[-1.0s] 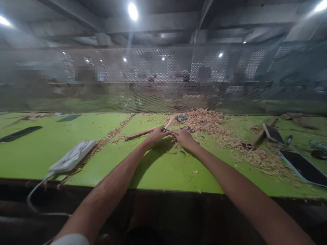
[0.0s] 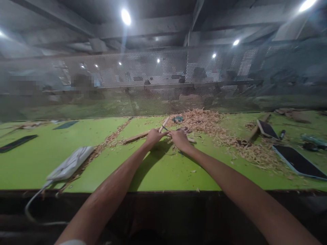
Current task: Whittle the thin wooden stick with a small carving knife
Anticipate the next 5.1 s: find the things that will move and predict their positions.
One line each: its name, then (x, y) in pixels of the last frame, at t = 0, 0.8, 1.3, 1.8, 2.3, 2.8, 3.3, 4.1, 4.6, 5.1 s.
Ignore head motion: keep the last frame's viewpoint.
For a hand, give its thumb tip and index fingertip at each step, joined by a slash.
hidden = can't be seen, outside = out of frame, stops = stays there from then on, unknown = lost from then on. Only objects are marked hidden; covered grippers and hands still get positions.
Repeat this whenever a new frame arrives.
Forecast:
small carving knife: (168, 130) (168, 130) (170, 127) (175, 126) (168, 130) (170, 129) (187, 125) (186, 122) (182, 124) (179, 126)
left hand: (173, 131)/(162, 137) (172, 132)/(163, 138) (171, 130)/(163, 138) (162, 135)/(162, 137) (164, 134)/(164, 137) (163, 135)/(163, 137) (161, 133)/(162, 136) (159, 133)/(160, 136) (163, 130)/(162, 133) (162, 136)/(161, 135)
right hand: (170, 133)/(167, 136) (172, 135)/(168, 135) (173, 133)/(169, 135) (179, 131)/(177, 133) (171, 131)/(168, 136) (173, 130)/(172, 134) (187, 125)/(184, 129) (185, 121)/(181, 122) (179, 126)/(178, 125) (180, 128)/(177, 128)

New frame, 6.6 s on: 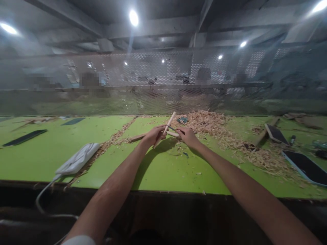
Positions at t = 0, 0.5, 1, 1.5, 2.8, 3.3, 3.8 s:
left hand: (167, 127)/(169, 128) (172, 133)/(170, 132) (173, 135)/(172, 135) (173, 136)/(173, 134) (177, 133)/(173, 137) (177, 135)/(172, 138) unknown

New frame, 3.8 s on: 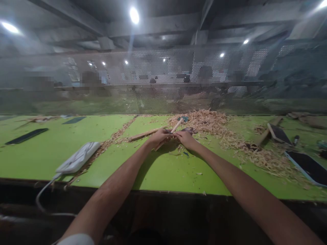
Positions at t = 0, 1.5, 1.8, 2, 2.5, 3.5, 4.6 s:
right hand: (174, 134)/(171, 138) (169, 131)/(178, 139) (168, 134)/(177, 140) (167, 135)/(176, 140) (167, 133)/(178, 140) stops

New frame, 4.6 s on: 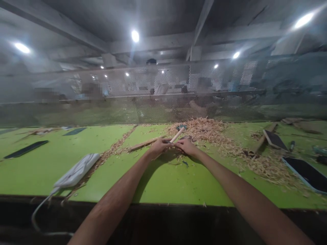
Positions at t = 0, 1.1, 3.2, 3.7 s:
small carving knife: (174, 144) (175, 140) hidden (178, 138)

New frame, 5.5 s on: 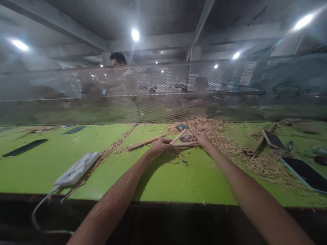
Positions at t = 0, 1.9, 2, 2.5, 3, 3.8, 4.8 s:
small carving knife: (192, 132) (175, 141) (175, 141) (177, 140) (185, 136) hidden (181, 137)
right hand: (184, 128)/(193, 137) (172, 143)/(178, 147) (174, 143)/(178, 147) (178, 140)/(179, 145) (185, 137)/(187, 143) unknown

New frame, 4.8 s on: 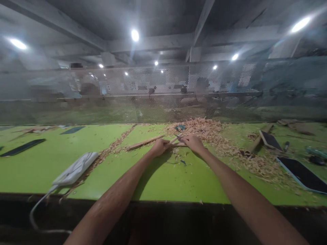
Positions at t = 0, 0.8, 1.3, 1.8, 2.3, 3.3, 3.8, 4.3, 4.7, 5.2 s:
thin pale wooden stick: (172, 142) (167, 135) (162, 137) (163, 134) (156, 135) (174, 149) (172, 141) stops
small carving knife: (179, 137) (189, 130) (181, 132) (182, 132) (181, 134) (186, 132) (187, 131) (181, 135) (176, 138) (177, 139)
left hand: (176, 145)/(172, 147) (169, 137)/(169, 141) (165, 132)/(166, 135) (164, 135)/(162, 139) (158, 124)/(161, 132) (174, 144)/(178, 138) (175, 144)/(172, 147) stops
right hand: (180, 138)/(183, 146) (185, 131)/(182, 129) (178, 135)/(175, 133) (182, 135)/(178, 133) (178, 136)/(179, 141) (177, 132)/(178, 135) (182, 132)/(180, 129) unknown

